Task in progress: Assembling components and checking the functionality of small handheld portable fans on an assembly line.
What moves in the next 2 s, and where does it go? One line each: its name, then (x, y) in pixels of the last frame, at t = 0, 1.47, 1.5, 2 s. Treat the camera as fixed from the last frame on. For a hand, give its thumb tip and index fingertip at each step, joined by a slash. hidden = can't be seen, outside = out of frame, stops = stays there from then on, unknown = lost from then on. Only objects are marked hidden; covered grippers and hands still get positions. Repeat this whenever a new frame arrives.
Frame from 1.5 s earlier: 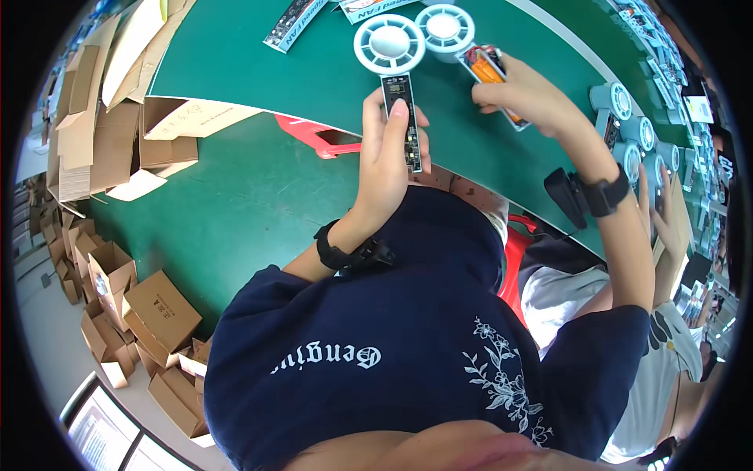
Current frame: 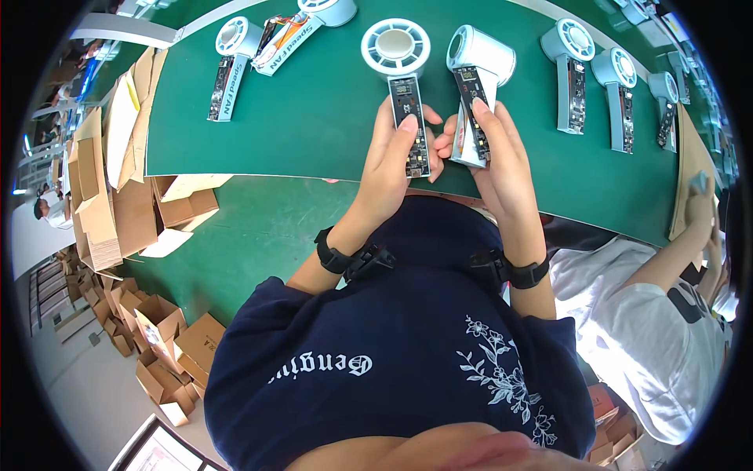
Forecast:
light blue handheld fan with exposed circuit board: (404, 92) (421, 97) stops
light blue handheld fan with exposed circuit board: (475, 87) (485, 98) stops
left hand: (404, 116)/(423, 109) (424, 124)/(434, 106) stops
right hand: (483, 101)/(461, 110) (485, 128)/(473, 117) (485, 129)/(473, 117) (491, 127)/(472, 118)

